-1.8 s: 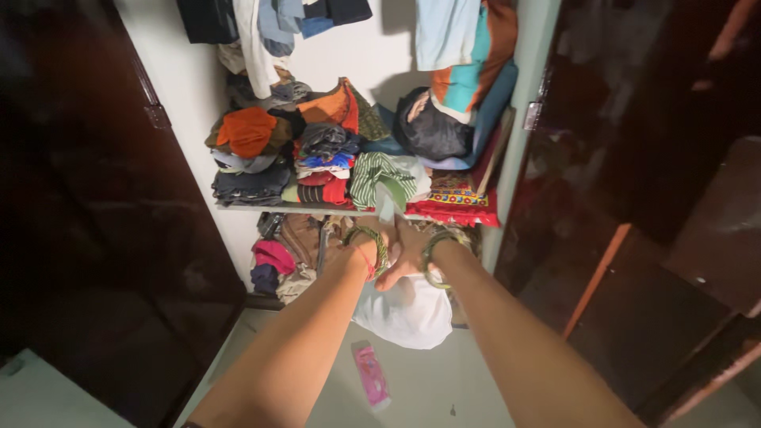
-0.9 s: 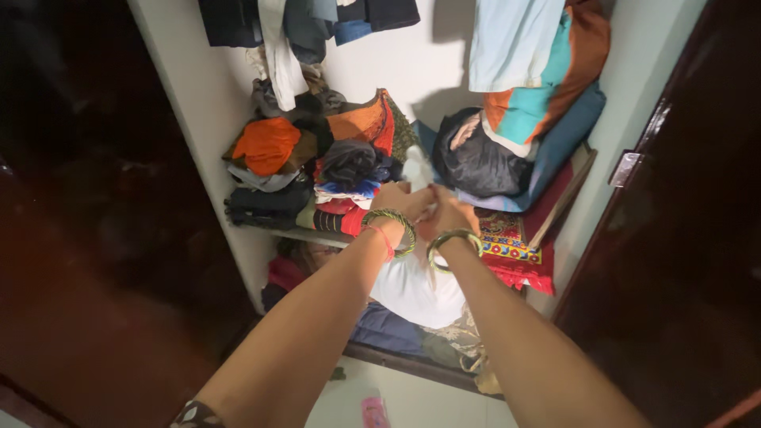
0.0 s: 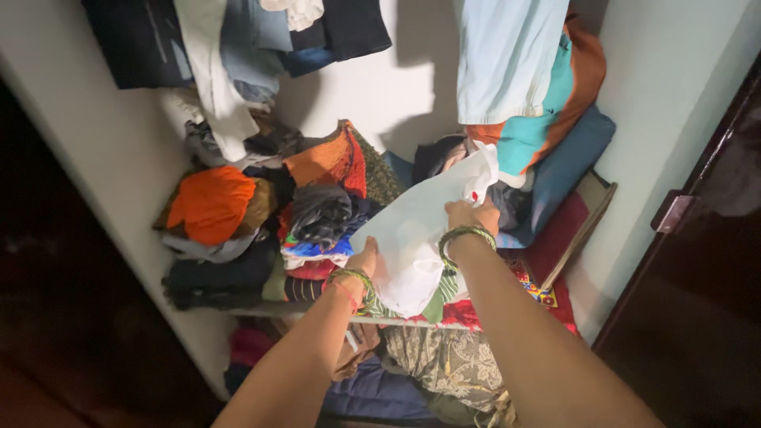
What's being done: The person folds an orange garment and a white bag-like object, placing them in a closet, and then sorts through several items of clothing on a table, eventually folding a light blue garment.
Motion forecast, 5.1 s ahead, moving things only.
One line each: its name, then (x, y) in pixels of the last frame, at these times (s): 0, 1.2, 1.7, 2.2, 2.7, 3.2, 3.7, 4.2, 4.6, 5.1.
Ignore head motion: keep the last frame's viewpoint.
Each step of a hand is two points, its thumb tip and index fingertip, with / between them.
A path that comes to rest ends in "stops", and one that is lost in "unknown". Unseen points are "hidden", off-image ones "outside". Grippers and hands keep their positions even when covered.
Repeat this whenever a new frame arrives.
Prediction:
white bag: (416, 232) (453, 185) (453, 212) (432, 220) (416, 188) (416, 166) (406, 165) stops
left hand: (372, 238)/(366, 267) (387, 147)/(405, 155) (408, 156)/(406, 176) (406, 158)/(397, 174) (406, 129)/(396, 134) (418, 140)/(422, 133) (392, 163)/(408, 133) (395, 166)/(411, 145) (399, 170)/(415, 150) (395, 179)/(407, 158)
right hand: (449, 208)/(468, 195) (499, 157)/(506, 160) (502, 201)/(502, 197) (470, 225)/(471, 227) (434, 198)/(434, 205) (416, 173)/(417, 177) (394, 169)/(407, 149) (386, 184)/(407, 167) (386, 188)/(406, 169) (397, 198)/(404, 182)

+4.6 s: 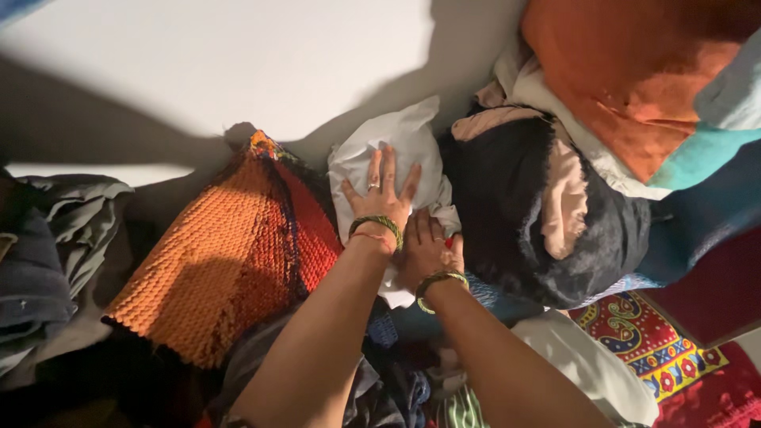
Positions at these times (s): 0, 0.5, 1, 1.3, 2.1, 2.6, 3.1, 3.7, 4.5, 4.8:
left hand: (396, 217)/(418, 167) (404, 245)/(416, 196) (418, 309)/(420, 250) (477, 313)/(477, 256) outside unknown
right hand: (392, 268)/(413, 213) (419, 282)/(413, 236) (447, 284)/(436, 271) (529, 276)/(518, 268) outside unknown

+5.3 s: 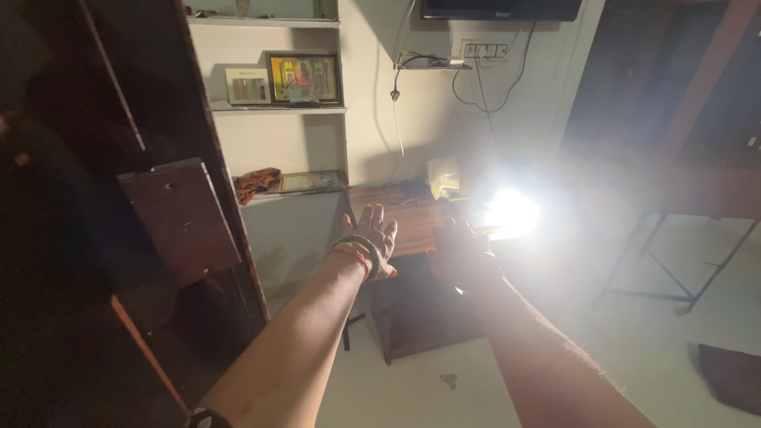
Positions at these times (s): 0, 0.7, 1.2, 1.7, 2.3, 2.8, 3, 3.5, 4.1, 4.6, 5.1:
left hand: (394, 271)/(393, 219) (423, 206)/(424, 167) (462, 202)/(467, 170) (527, 192)/(529, 161) (590, 193)/(589, 165) (607, 166)/(605, 143) (596, 157)/(594, 136) (571, 156)/(567, 138) (563, 143)/(548, 131) (554, 152)/(536, 141) (536, 162)/(522, 160)
right hand: (437, 254)/(441, 232) (449, 203)/(456, 192) (500, 190)/(507, 185) (557, 177)/(561, 175) (617, 181)/(620, 180) (629, 159)/(633, 162) (625, 151)/(629, 152) (603, 147)/(601, 146) (583, 135)/(578, 133) (568, 138)/(559, 135) (547, 147)/(542, 145)

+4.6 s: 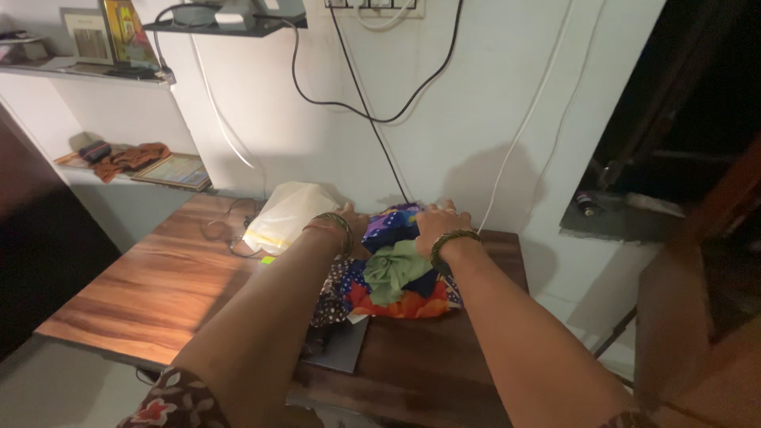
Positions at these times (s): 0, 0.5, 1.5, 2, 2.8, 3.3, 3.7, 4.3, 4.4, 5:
light green cloth: (395, 271) (395, 271) (389, 271) (403, 235) (402, 209) (427, 248) (433, 303) (445, 362) (448, 364) (424, 344)
left hand: (368, 262)/(364, 221) (376, 259)/(367, 242) (368, 278)/(370, 277) (381, 246)/(366, 223) (390, 187)/(386, 184) (419, 220)/(399, 226) (418, 301)/(409, 293) (431, 389)/(421, 354) (437, 394)/(425, 363) (412, 293)/(395, 299)
right hand: (423, 240)/(424, 222) (410, 235)/(417, 225) (405, 272)/(406, 254) (409, 203)/(415, 211) (414, 176)/(407, 192) (431, 234)/(422, 218) (438, 290)/(430, 275) (446, 360)/(437, 351) (445, 360)/(436, 353) (419, 283)/(412, 282)

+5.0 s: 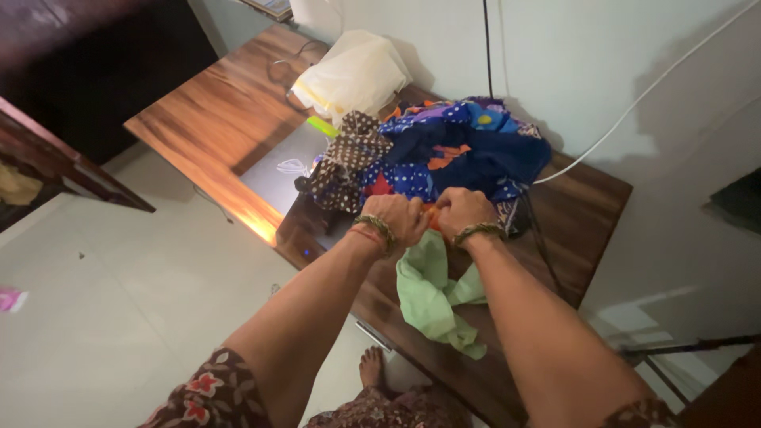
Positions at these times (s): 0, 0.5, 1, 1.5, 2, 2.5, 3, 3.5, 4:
blue polka-dot patterned cloth bundle: (430, 155) (428, 155) (433, 152) (432, 156) (434, 155) (436, 142) (447, 132) (457, 120) (475, 115)
left hand: (428, 216)/(410, 214) (419, 173)/(420, 159) (441, 154)/(436, 112) (425, 160)/(429, 114) (422, 162)/(431, 137) (439, 168)/(430, 119) (428, 111)/(434, 77) (448, 72)/(449, 29) outside/(436, 36)
right hand: (446, 207)/(440, 202) (438, 159)/(434, 160) (451, 125)/(450, 126) (434, 162)/(446, 114) (450, 163)/(445, 123) (464, 130)/(453, 115) (468, 109)/(471, 77) (511, 80)/(516, 47) outside

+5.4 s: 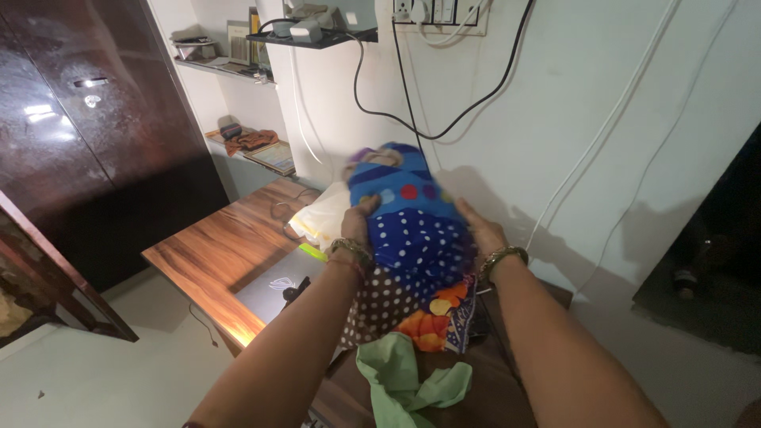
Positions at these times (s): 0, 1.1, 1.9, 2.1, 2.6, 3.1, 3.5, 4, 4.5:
blue polka-dot patterned cloth bundle: (407, 232) (428, 244) (416, 343) (414, 376) (415, 414) (410, 417) (412, 417) (420, 417) (419, 427)
left hand: (376, 195)/(384, 192) (389, 221)/(396, 240) (391, 330)/(368, 297) (394, 358)/(373, 326) (390, 402)/(389, 354) (393, 408)/(400, 390) (395, 421)/(402, 394) (399, 414)/(405, 384) (403, 390)/(401, 387)
right hand: (459, 200)/(465, 219) (440, 240)/(440, 230) (449, 312)/(450, 297) (451, 353)/(457, 340) (459, 391)/(467, 381) (442, 402)/(434, 389) (432, 407)/(429, 395) (431, 393)/(436, 389) (439, 382)/(440, 385)

